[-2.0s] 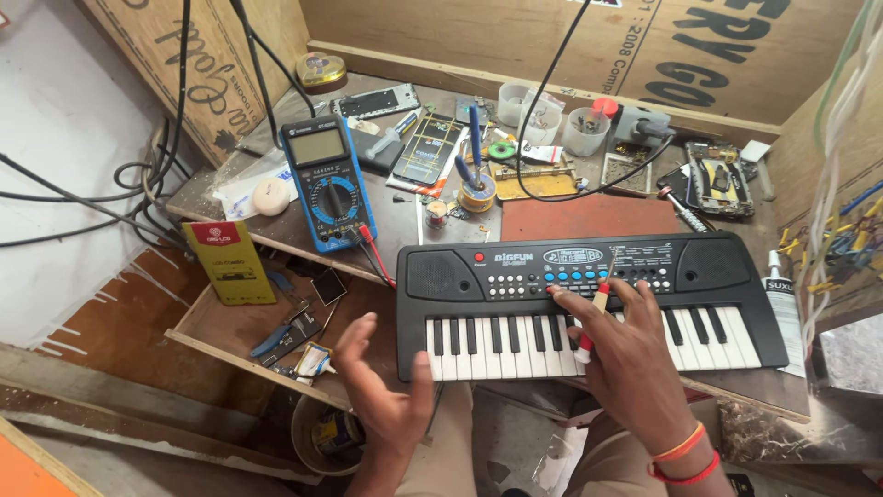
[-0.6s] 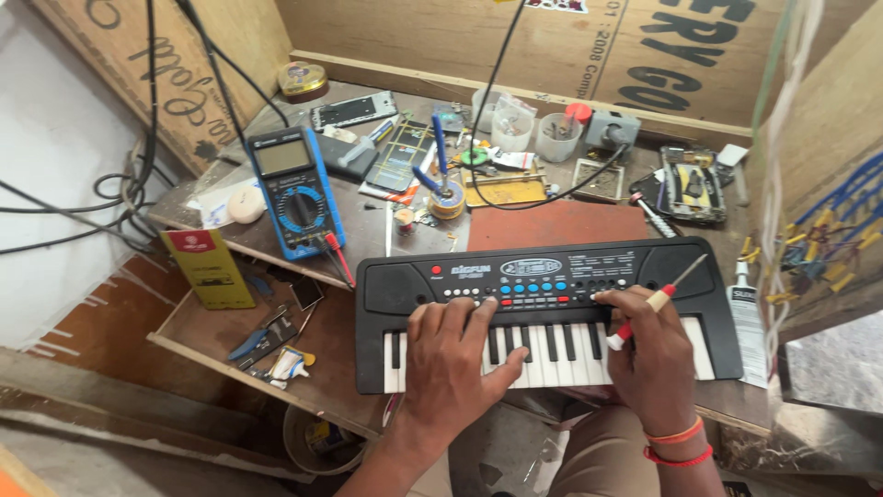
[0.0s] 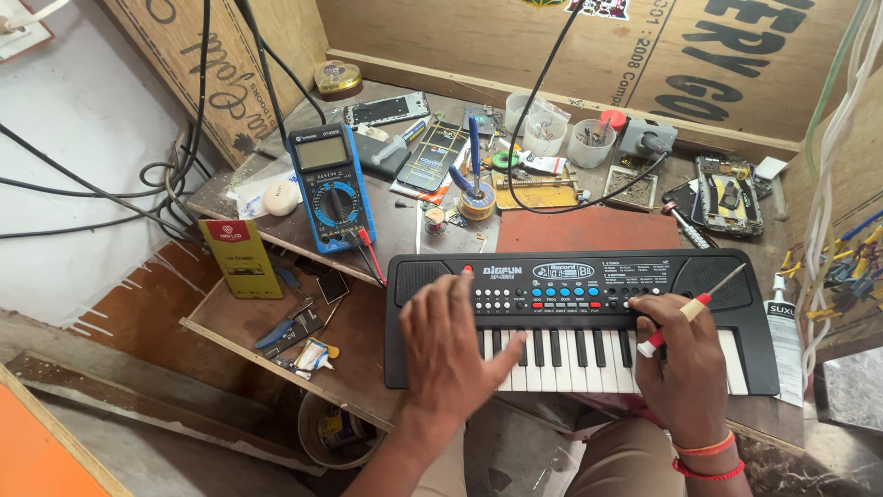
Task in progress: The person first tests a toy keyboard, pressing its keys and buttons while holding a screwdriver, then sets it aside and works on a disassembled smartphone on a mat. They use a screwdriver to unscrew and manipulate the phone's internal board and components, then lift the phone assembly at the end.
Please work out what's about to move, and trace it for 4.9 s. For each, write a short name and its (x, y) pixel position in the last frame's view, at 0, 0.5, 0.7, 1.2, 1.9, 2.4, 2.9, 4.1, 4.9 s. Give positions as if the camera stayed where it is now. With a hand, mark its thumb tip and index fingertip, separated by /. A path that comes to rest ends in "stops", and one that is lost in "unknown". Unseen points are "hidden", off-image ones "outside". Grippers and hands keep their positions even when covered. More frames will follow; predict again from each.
red and cream screwdriver: (693, 309) (696, 305) (705, 307) (739, 320) (716, 321) (703, 327) (701, 331) (755, 344) (723, 335)
left hand: (524, 338)/(471, 273) (529, 325)/(465, 262) (520, 328)/(475, 288) (522, 339)/(499, 315) (529, 343)/(523, 311) (546, 373)/(525, 321) (549, 379)/(520, 320) (554, 384)/(495, 309) (553, 385)/(499, 311)
right hand: (642, 320)/(640, 301) (641, 313)/(643, 296) (646, 310)/(653, 299) (677, 325)/(682, 315) (667, 336)/(664, 313) (656, 350)/(654, 325) (655, 359)/(646, 326) (685, 335)/(695, 325) (662, 335)/(660, 324)

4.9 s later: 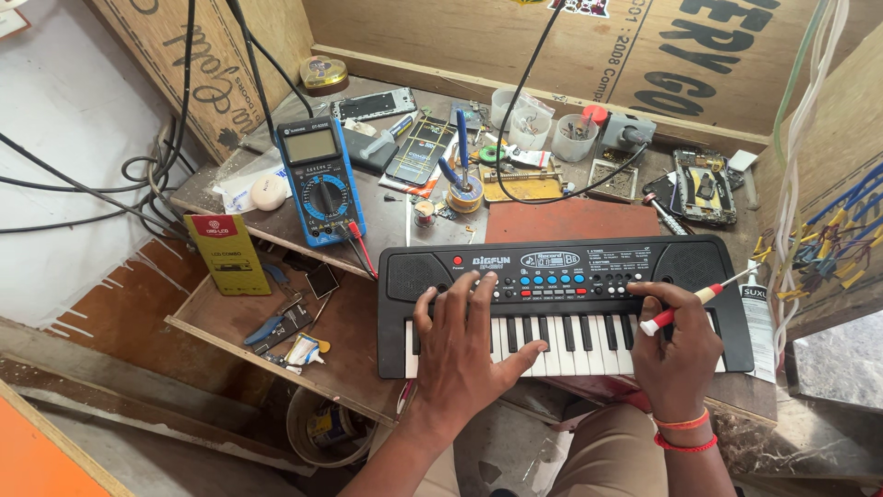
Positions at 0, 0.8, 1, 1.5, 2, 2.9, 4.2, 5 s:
red and cream screwdriver: (704, 295) (699, 294) (697, 297) (696, 297) (689, 294) (686, 304) (697, 297) (686, 295)
left hand: (542, 350)/(489, 277) (540, 348)/(489, 280) (543, 346)/(492, 282) (550, 348)/(502, 282) (553, 352)/(510, 295) (549, 359)/(505, 304) (548, 352)/(486, 283) (547, 352)/(501, 294)
right hand: (646, 299)/(644, 288) (643, 299)/(643, 290) (643, 300)/(647, 291) (642, 301)/(648, 293) (637, 301)/(639, 291) (641, 317)/(639, 301) (633, 303)/(643, 290) (629, 303)/(635, 291)

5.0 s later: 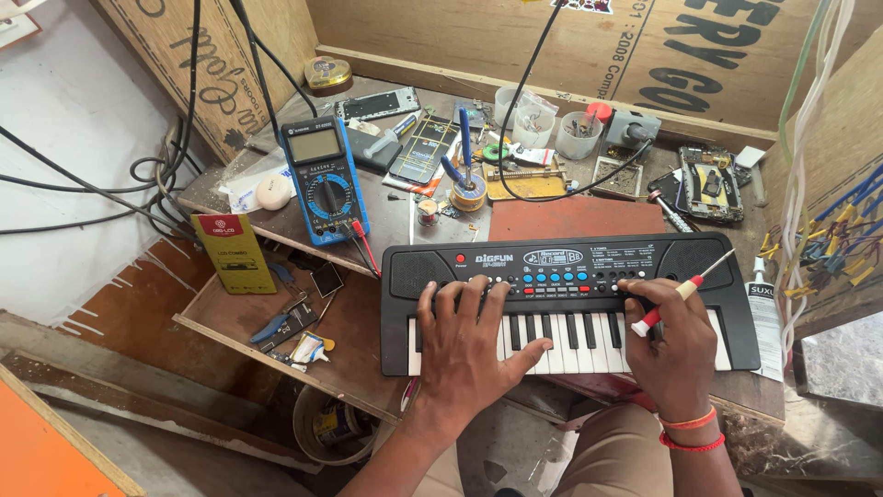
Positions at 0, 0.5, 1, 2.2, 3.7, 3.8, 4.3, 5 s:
red and cream screwdriver: (686, 290) (685, 302) (686, 300) (667, 327) (741, 94) (740, 73) (736, 21) (746, 46)
left hand: (545, 348)/(499, 290) (543, 352)/(508, 291) (563, 359)/(533, 295) (550, 391)/(520, 331) unknown
right hand: (628, 299)/(635, 286) (620, 310)/(631, 297) (626, 311)/(636, 296) (611, 337)/(618, 328) (678, 106)/(697, 75) (679, 98)/(699, 66) (680, 62)/(697, 38) (690, 77)/(704, 50)

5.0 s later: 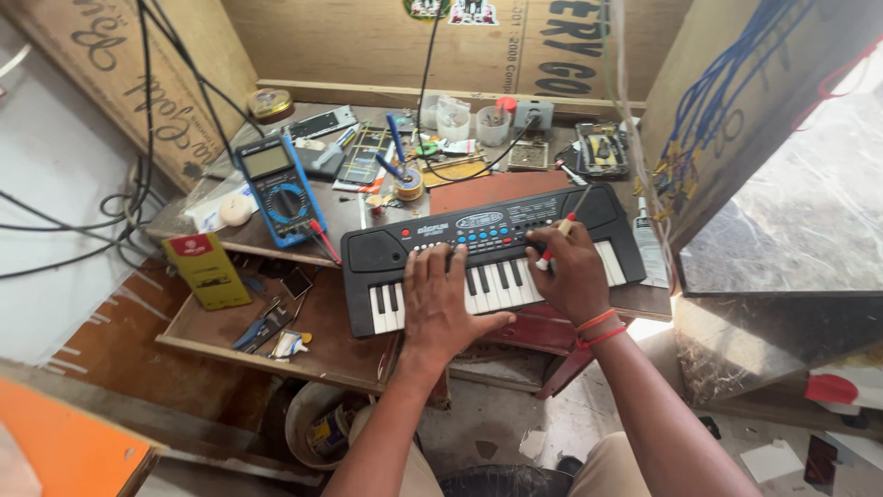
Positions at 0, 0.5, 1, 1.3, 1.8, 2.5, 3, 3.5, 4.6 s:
red and cream screwdriver: (564, 228) (564, 226) (546, 237) (543, 238) (607, 253) (659, 307) (677, 299) (676, 293) (582, 277)
left hand: (511, 318)/(459, 246) (507, 312)/(459, 247) (511, 312)/(471, 244) (510, 314)/(477, 245) (511, 321)/(478, 252) (510, 334)/(478, 262) (509, 328)/(476, 259) (510, 326)/(476, 257) (471, 337)/(442, 289)
right hand: (530, 249)/(534, 233) (528, 250)/(534, 232) (524, 261)/(516, 238) (533, 269)/(512, 240) (557, 264)/(561, 255) (616, 308)/(621, 300) (629, 307)/(631, 292) (632, 308)/(630, 286) (540, 286)/(546, 281)

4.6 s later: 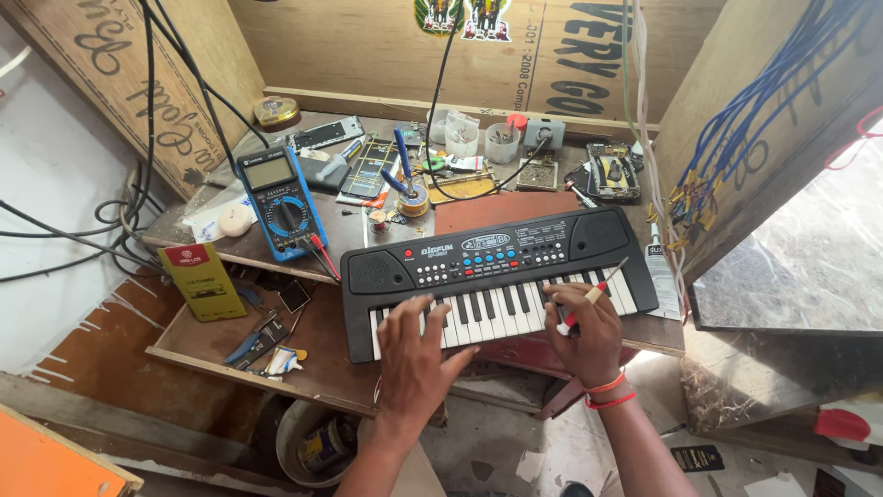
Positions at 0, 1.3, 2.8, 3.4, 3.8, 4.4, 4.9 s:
red and cream screwdriver: (593, 294) (637, 287) (638, 293) (636, 293) stops
left hand: (475, 352)/(447, 302) (461, 346)/(412, 306) (405, 344)/(370, 309) (409, 347)/(373, 337) (425, 348)/(390, 320) (410, 345)/(393, 322) (461, 341)/(445, 318)
right hand: (549, 302)/(556, 297) (582, 289)/(594, 282) (578, 294)/(594, 284) (579, 294)/(593, 285) (578, 295)/(592, 286) stops

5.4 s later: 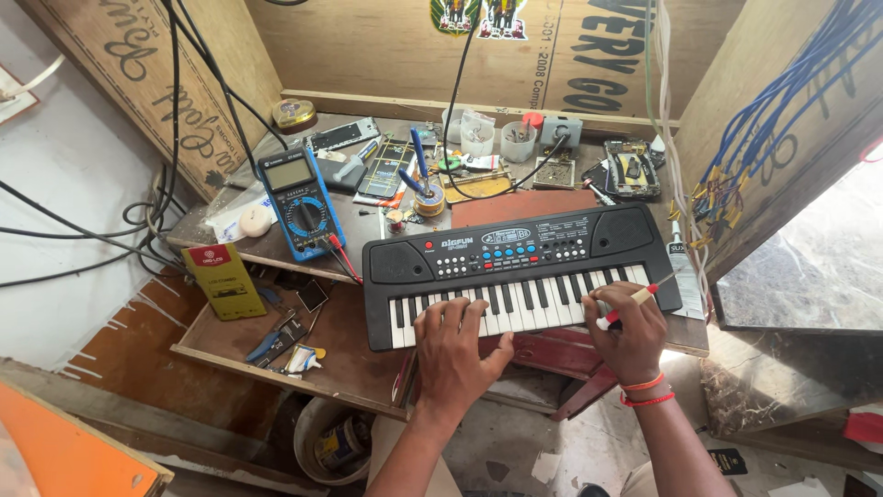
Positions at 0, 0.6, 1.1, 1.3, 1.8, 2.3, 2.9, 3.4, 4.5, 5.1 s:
red and cream screwdriver: (640, 297) (648, 307) (653, 320) (654, 315) (647, 311) stops
left hand: (506, 336)/(483, 305) (503, 342)/(473, 305) (475, 343)/(436, 319) (475, 339)/(434, 313) (466, 330)/(428, 301) (474, 330)/(436, 302) (495, 338)/(464, 307) (476, 347)/(463, 327) (478, 346)/(466, 336) (485, 350)/(474, 322)
right hand: (587, 296)/(600, 294) (591, 304)/(603, 302) (589, 312)/(616, 300) stops

